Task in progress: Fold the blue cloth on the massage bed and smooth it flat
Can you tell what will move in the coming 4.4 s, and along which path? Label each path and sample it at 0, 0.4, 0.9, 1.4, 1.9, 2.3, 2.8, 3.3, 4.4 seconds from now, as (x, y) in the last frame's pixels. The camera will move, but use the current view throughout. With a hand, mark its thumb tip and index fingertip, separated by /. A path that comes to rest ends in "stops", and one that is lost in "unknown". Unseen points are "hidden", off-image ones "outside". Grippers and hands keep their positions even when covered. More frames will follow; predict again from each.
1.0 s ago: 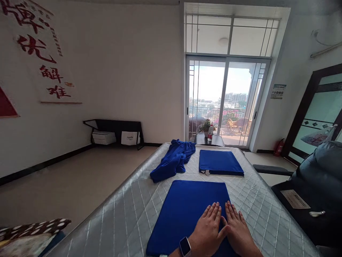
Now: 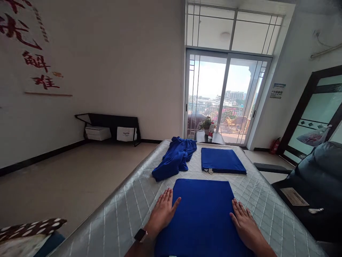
left hand: (180, 201)/(174, 190) (182, 202)/(176, 191) (183, 202)/(176, 191) (211, 215)/(209, 200) (218, 199)/(213, 188) (187, 189)/(180, 181) (187, 189)/(180, 181) (187, 189)/(181, 181) (235, 193)/(230, 185)
right hand: (231, 216)/(232, 203) (228, 201)/(226, 191) (226, 198)/(228, 188) (227, 198)/(229, 188) (228, 198)/(228, 188) (227, 198)/(228, 188) (225, 192)/(225, 183) (224, 190)/(225, 182) (228, 195)/(225, 184)

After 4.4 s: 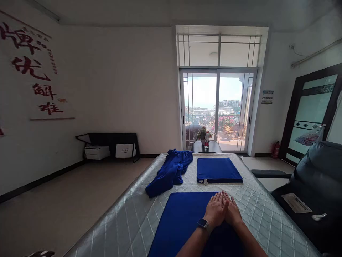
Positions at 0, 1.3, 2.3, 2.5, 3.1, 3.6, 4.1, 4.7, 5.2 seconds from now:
left hand: (227, 203)/(224, 195) (182, 199)/(176, 193) (219, 202)/(214, 194) (202, 200)/(198, 192) (181, 199)/(176, 192) (180, 199)/(175, 192) (180, 200)/(175, 192) (182, 201)/(177, 193) (226, 215)/(222, 204)

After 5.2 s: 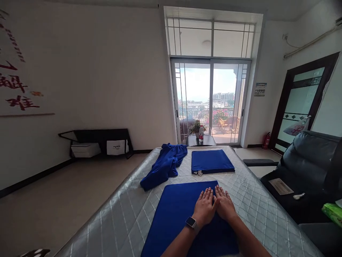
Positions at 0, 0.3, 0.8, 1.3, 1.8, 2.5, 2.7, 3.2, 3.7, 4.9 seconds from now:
left hand: (218, 201)/(215, 191) (191, 196)/(186, 187) (175, 195)/(170, 188) (176, 196)/(169, 188) (176, 196)/(170, 188) (207, 190)/(203, 183) (188, 190)/(183, 183) (178, 190)/(173, 184) (176, 190)/(172, 184) (215, 201)/(212, 191)
right hand: (215, 198)/(215, 189) (215, 197)/(216, 188) (213, 197)/(215, 188) (212, 190)/(214, 182) (212, 190)/(214, 181) (213, 189)/(214, 181) (213, 189)/(214, 182) (213, 190)/(214, 181) (211, 190)/(213, 182) (214, 196)/(215, 187)

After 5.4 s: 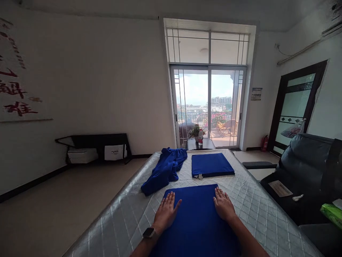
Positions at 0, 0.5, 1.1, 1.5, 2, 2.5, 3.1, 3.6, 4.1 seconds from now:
left hand: (179, 204)/(176, 195) (175, 204)/(170, 195) (177, 201)/(171, 193) (222, 212)/(218, 199) (175, 210)/(170, 200) (176, 211)/(170, 200) (212, 223)/(208, 207) (170, 231)/(165, 214) (231, 256)/(228, 225)

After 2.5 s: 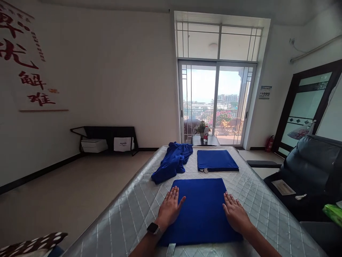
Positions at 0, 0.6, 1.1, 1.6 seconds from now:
left hand: (185, 198)/(179, 189) (218, 211)/(214, 197) (180, 214)/(175, 201) (236, 240)/(233, 214)
right hand: (224, 206)/(224, 196) (225, 213)/(225, 201) (226, 213)/(226, 201) (230, 231)/(225, 214)

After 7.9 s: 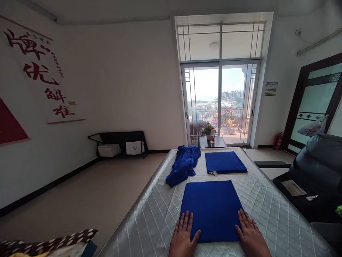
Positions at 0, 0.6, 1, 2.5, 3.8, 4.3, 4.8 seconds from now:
folded blue cloth with white tag: (211, 208) (211, 208) (208, 210) (207, 208) (200, 174) (202, 201) (202, 206)
left hand: (199, 231)/(192, 214) (194, 240)/(192, 222) (185, 248)/(187, 244) (183, 255)/(183, 244) (169, 157)/(173, 157) (173, 229)/(178, 230) (169, 238)/(174, 241)
right hand: (236, 227)/(236, 214) (236, 232)/(237, 218) (239, 240)/(236, 233) (239, 222)/(234, 219) (230, 156)/(230, 155) (238, 224)/(232, 224) (238, 233)/(233, 234)

